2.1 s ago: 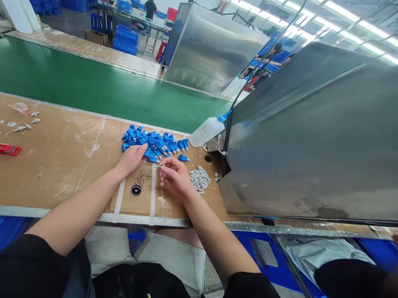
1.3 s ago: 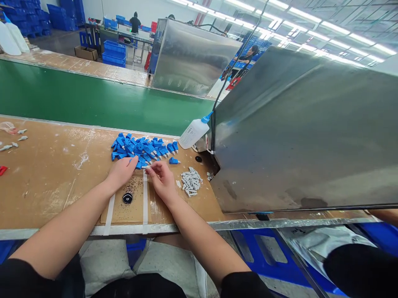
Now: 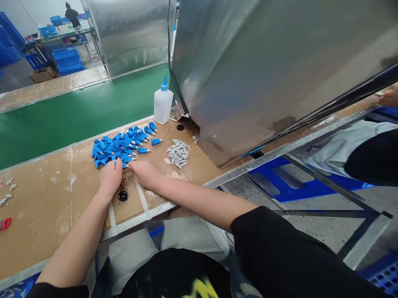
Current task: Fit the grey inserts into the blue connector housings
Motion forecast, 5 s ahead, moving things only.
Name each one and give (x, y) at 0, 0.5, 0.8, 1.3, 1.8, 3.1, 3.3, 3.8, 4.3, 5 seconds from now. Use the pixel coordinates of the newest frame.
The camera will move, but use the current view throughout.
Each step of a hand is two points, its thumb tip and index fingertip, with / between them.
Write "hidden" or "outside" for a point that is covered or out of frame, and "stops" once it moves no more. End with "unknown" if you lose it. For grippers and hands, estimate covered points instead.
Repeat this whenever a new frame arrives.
small grey insert: hidden hidden hidden hidden hidden (123, 191) (120, 201) (124, 184) (122, 170) (125, 169)
right hand: (129, 168)/(130, 170) (130, 163)/(132, 166) (148, 141)/(150, 142) (168, 154)/(169, 152) (165, 155)/(167, 152) (120, 191)/(125, 189) (117, 203)/(123, 200) (124, 183)/(127, 180) (125, 173)/(129, 169) (124, 171)/(131, 179)

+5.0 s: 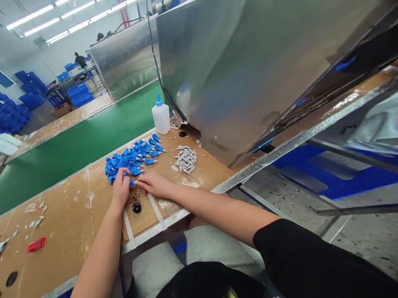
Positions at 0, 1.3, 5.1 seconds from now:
small grey insert: (136, 182) (156, 162) hidden
blue connector housing: (131, 183) (150, 162) hidden
left hand: (127, 178)/(129, 175) (131, 163)/(129, 160) (378, 146)/(362, 118)
right hand: (135, 184)/(142, 191) (156, 166)/(157, 169) (363, 113)/(354, 98)

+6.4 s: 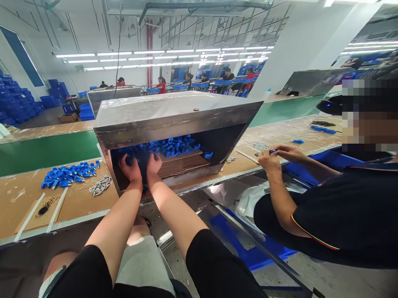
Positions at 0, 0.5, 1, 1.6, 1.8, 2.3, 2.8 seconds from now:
handful of blue connector housings: (142, 161) (144, 159) (144, 159) (146, 161) (147, 163) (143, 182) (14, 206)
left hand: (133, 158)/(129, 154) (136, 155)/(135, 152) (140, 158)/(142, 155) (141, 153)/(140, 151) (143, 152)/(143, 151) (145, 170)/(146, 167) outside/(11, 194)
right hand: (152, 153)/(151, 151) (151, 153)/(150, 152) (147, 154)/(145, 154) (152, 153)/(148, 153) (150, 152)/(149, 152) (153, 173)/(152, 173) (13, 189)/(19, 190)

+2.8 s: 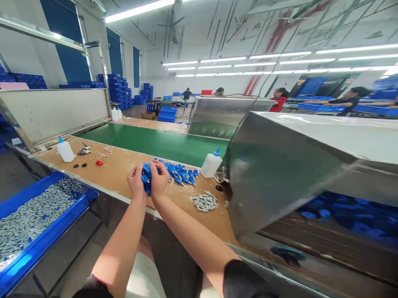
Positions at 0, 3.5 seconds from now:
right hand: (153, 164)/(152, 166) (326, 174)/(317, 177)

